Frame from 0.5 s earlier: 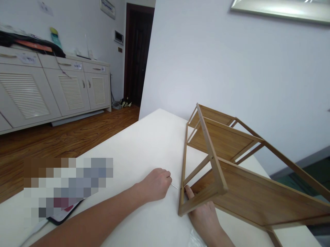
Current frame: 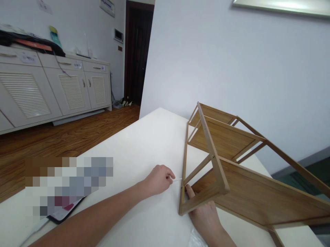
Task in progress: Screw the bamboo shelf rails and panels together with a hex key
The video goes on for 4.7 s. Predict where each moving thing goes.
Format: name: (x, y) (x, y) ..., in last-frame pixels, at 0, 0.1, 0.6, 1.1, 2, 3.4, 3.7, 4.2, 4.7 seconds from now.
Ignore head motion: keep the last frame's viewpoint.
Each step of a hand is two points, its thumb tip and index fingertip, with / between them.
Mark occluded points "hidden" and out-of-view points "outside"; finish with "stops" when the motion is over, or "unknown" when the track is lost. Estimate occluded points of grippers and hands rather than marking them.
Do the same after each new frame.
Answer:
small silver hex key: (176, 180) (176, 181) (176, 186) stops
left hand: (169, 180)/(174, 181) (170, 181)/(174, 182) (168, 182)/(174, 185) (168, 181)/(174, 185) (166, 183)/(167, 189) (167, 183)/(174, 186) (168, 182)/(174, 185) stops

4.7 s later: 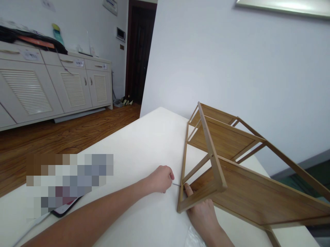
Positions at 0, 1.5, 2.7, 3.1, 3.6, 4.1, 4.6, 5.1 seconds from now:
left hand: (167, 183)/(173, 181) (167, 184)/(164, 189) (166, 181)/(172, 183) (167, 182)/(172, 183) (169, 181)/(169, 180) (167, 178)/(169, 181) (164, 180)/(166, 185) (167, 179)/(171, 175)

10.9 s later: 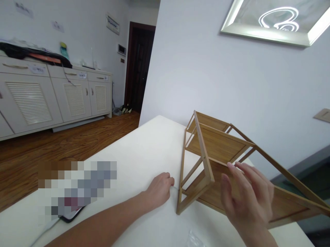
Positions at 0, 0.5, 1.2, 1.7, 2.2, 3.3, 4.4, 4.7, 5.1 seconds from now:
small silver hex key: (174, 187) (173, 181) (198, 159) stops
three-tier bamboo shelf: (221, 165) (221, 166) (233, 164) (231, 159) stops
left hand: (166, 185)/(172, 188) (166, 178)/(170, 174) (196, 149)/(191, 149) (197, 148)/(192, 147) (198, 149)/(191, 149) (194, 156)/(189, 156) (192, 161)/(191, 157) (188, 159)/(193, 160) (191, 157)/(188, 162)
right hand: (225, 175)/(230, 163) (214, 167)/(210, 156) (221, 172)/(215, 164) (213, 169)/(209, 157) (213, 171)/(207, 156) stops

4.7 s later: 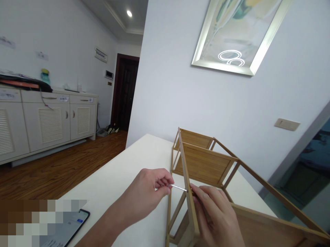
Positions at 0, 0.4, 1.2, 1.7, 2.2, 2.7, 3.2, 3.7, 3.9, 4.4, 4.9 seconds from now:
small silver hex key: (178, 187) (178, 188) (177, 187) (178, 188) (178, 187) (179, 188) (177, 188) (178, 187) (177, 187) (177, 187) (172, 183)
three-tier bamboo shelf: (208, 181) (209, 181) (209, 180) (209, 180) (209, 180) (209, 180) (209, 180) (209, 180) (209, 181) (208, 181) (218, 191)
left hand: (169, 188)/(175, 188) (172, 186)/(170, 191) (171, 183)/(168, 190) (173, 184)/(168, 190) (172, 184)/(169, 189) (171, 186)/(170, 192) (170, 192)/(173, 193) (165, 185)/(170, 191) (167, 185)/(171, 191) (169, 184)/(171, 191) (165, 181)/(166, 185)

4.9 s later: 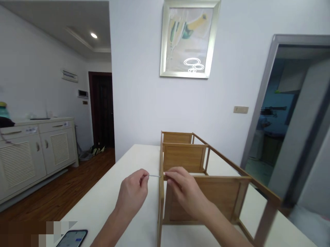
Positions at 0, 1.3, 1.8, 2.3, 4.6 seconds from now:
small silver hex key: (154, 176) hidden hidden (277, 245) hidden
three-tier bamboo shelf: (192, 173) (193, 178) (193, 178) (193, 178) outside
small clear plastic bag: hidden outside (105, 238) stops
right hand: (172, 179)/(164, 174) outside outside/(124, 243) outside/(263, 244) unknown

